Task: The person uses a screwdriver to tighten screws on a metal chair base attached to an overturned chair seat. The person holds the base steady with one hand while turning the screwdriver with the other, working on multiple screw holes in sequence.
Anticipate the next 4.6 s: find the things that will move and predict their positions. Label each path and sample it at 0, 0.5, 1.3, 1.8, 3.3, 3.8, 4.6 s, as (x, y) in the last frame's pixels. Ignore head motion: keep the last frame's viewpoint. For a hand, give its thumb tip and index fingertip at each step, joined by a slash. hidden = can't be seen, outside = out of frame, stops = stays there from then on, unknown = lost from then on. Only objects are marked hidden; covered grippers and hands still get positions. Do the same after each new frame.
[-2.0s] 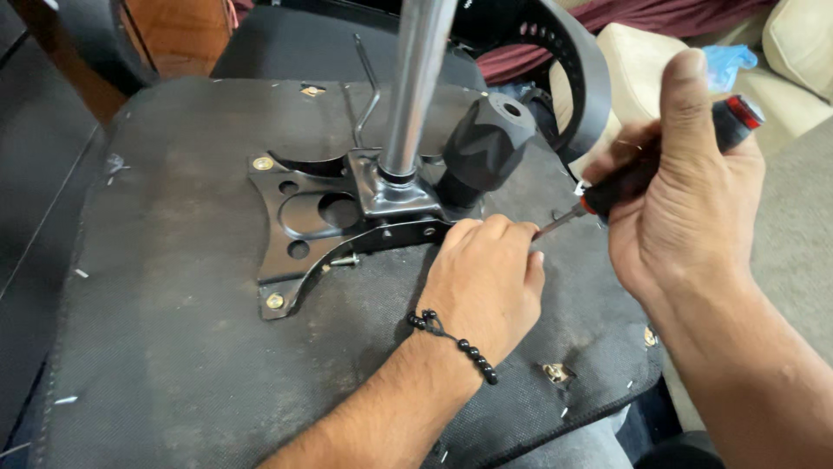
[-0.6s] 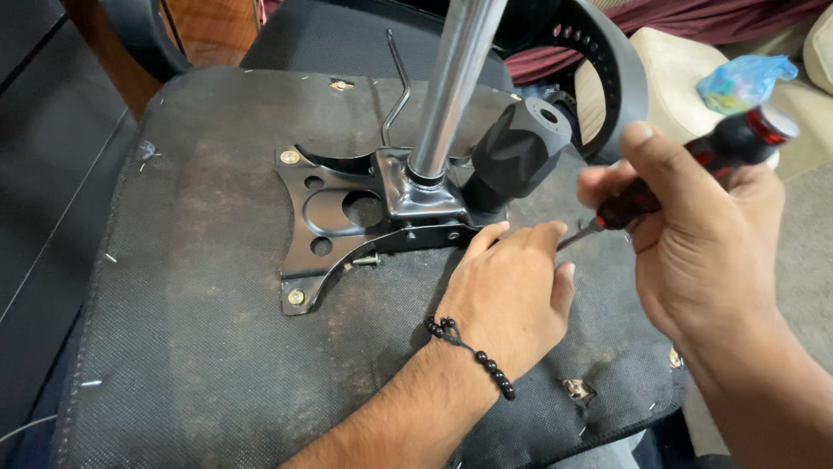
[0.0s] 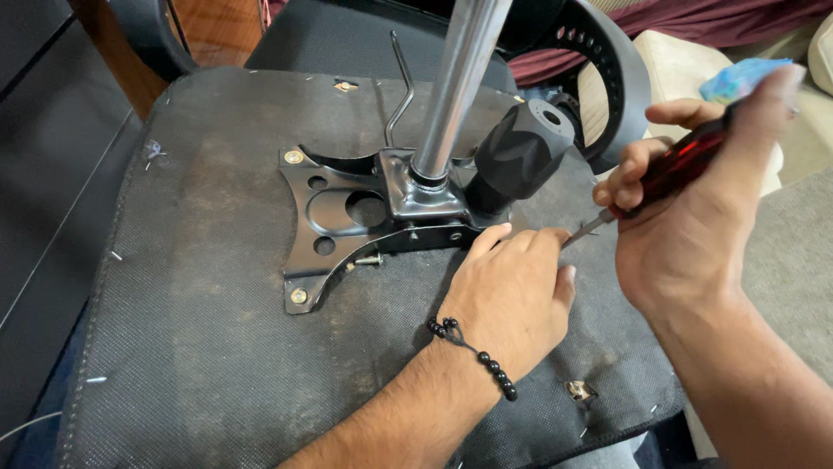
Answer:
red and black screwdriver: (670, 169) (663, 168) (663, 176) (687, 200) (664, 166) (677, 182) (660, 185)
right hand: (783, 99)/(668, 124) (702, 109)/(699, 115) (678, 145)/(676, 137) (695, 129)/(682, 174) (758, 122)/(654, 129) (648, 143)/(681, 132) (685, 132)/(688, 98)

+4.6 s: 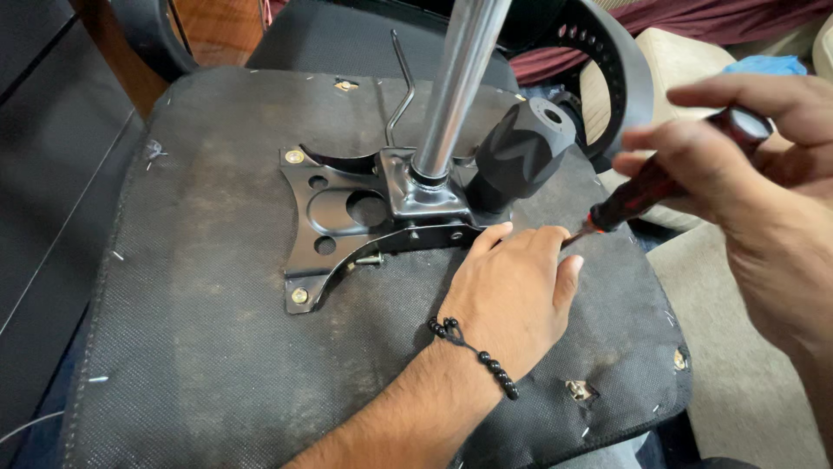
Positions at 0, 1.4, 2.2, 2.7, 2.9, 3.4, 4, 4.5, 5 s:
red and black screwdriver: (661, 182) (679, 183) (677, 197) (696, 218) (701, 215) (693, 198) (665, 193) (665, 208) (652, 185)
right hand: (686, 128)/(689, 96) (699, 177)/(684, 134) (711, 195)/(717, 118) (706, 140)/(689, 173) (793, 130)/(727, 196) (734, 124)/(732, 127) (787, 177)/(660, 169) (809, 138)/(668, 132) (730, 90)/(723, 102)

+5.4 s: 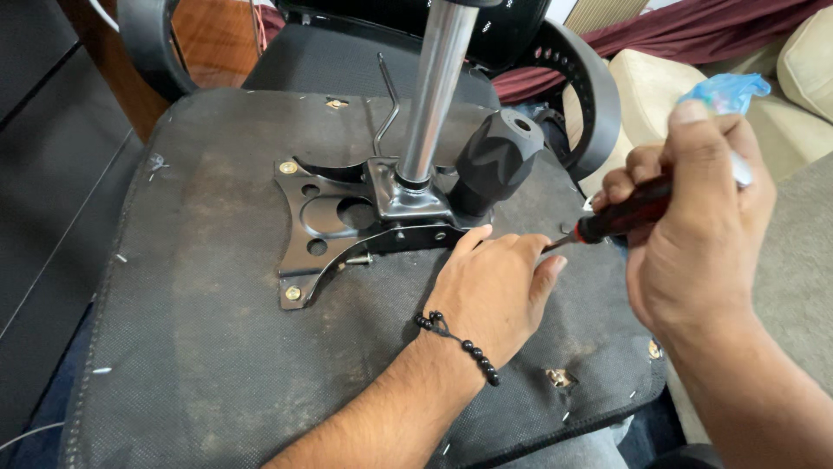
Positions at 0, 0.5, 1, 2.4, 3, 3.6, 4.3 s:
red and black screwdriver: (638, 208) (636, 191) (586, 181) (549, 215) (558, 227) (570, 263) (565, 152)
black chair seat with metal base: (374, 254) (374, 254) (374, 254) (393, 259) (409, 263) (408, 262) (387, 249)
left hand: (556, 263)/(540, 249) (550, 264)/(543, 244) (549, 262)/(536, 237) (495, 107)/(426, 59) (484, 102)/(445, 100) (494, 102)/(436, 83) (326, 254)/(240, 238)
right hand: (689, 108)/(674, 159) (749, 131)/(664, 172) (618, 113)/(595, 139) (539, 99)/(502, 117) (554, 121)/(523, 128) (586, 157)/(574, 172) (552, 172)/(553, 168)

